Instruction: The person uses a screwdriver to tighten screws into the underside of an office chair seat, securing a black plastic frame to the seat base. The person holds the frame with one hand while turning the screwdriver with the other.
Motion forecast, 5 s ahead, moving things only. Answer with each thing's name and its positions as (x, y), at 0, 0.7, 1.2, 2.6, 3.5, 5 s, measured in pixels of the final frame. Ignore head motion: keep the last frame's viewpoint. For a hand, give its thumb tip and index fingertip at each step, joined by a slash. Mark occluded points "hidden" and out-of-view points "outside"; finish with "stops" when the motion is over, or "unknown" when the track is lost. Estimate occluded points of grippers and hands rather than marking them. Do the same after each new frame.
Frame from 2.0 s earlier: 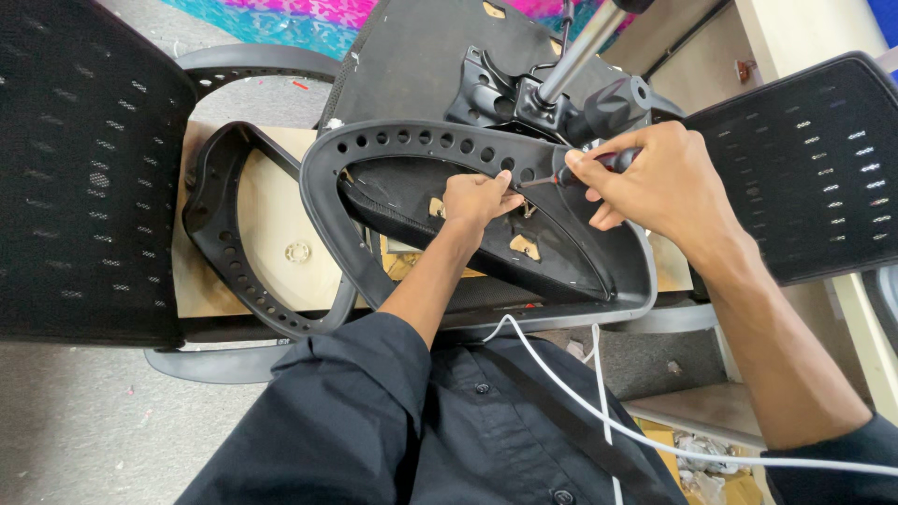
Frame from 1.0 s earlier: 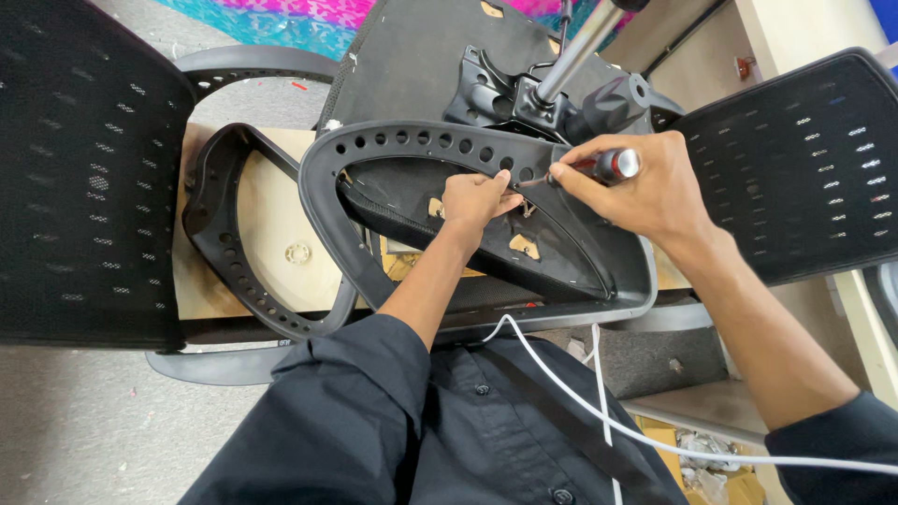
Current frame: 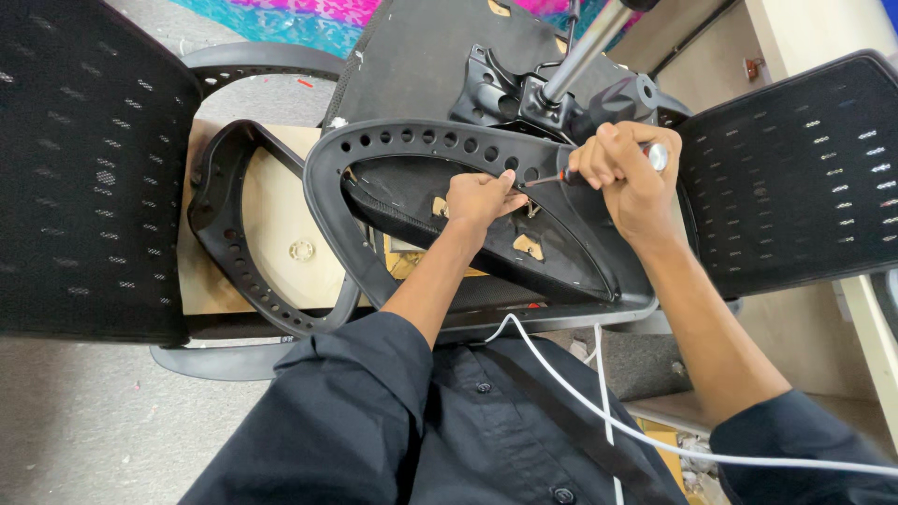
red and black screwdriver: (595, 168) (589, 188) (596, 187) (597, 196) (598, 203) (585, 206)
left hand: (512, 171)/(516, 188) (511, 170)/(515, 187) (508, 170)/(514, 190) (496, 196)/(494, 189) (501, 190)/(497, 184) (463, 203)/(470, 190)
right hand: (612, 129)/(609, 179) (575, 175)/(586, 207) (622, 141)/(612, 191) (611, 157)/(584, 188) (637, 168)/(600, 194) (648, 162)/(607, 190)

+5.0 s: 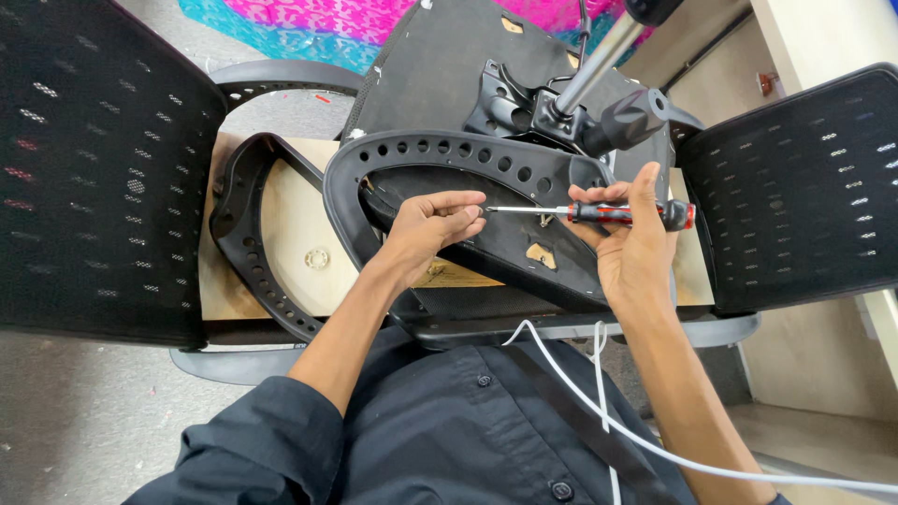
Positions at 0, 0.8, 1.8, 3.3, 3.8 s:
red and black screwdriver: (595, 213) (591, 218) (581, 211) (524, 154) (525, 153)
small screw: (484, 209) (486, 216) (478, 209) (448, 158) (448, 158)
left hand: (473, 211)/(481, 199) (477, 218)/(483, 203) (469, 212)/(472, 196) (426, 156)/(446, 165) (426, 156)/(448, 164)
right hand: (657, 169)/(616, 197) (650, 175)/(608, 202) (602, 198)/(603, 202) (507, 159)/(524, 137) (507, 160)/(521, 139)

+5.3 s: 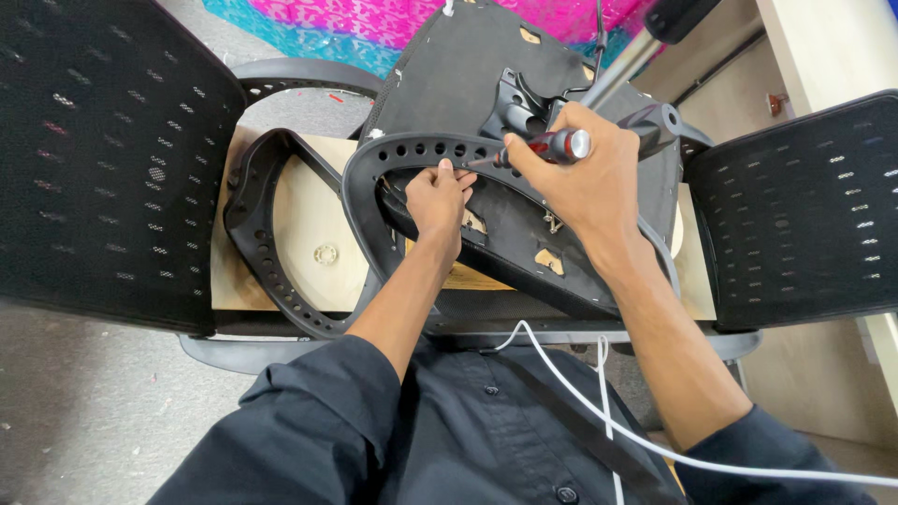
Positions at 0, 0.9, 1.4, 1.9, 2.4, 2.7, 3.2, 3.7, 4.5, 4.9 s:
right hand: (509, 138)/(555, 151) (506, 129)/(533, 145) (526, 168)/(526, 135) (519, 147)/(534, 127) (546, 148)/(551, 126) (530, 125)/(541, 134) (550, 166)/(551, 128) (524, 128)/(547, 163) (528, 116)/(543, 139) (532, 141)/(546, 147)

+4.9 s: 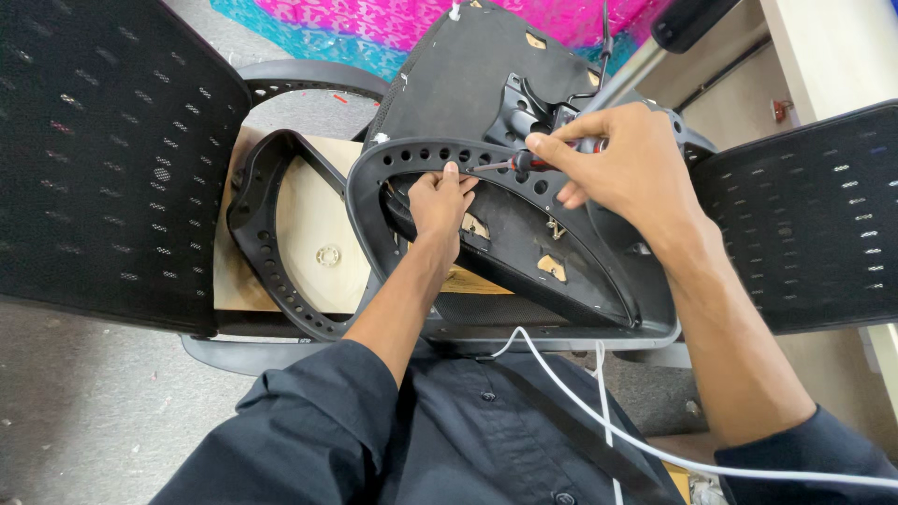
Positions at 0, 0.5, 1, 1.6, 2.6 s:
right hand: (537, 146)/(551, 152) (522, 151)/(533, 145) (523, 151)/(532, 121) (553, 135)/(561, 153) (531, 133)/(550, 158)

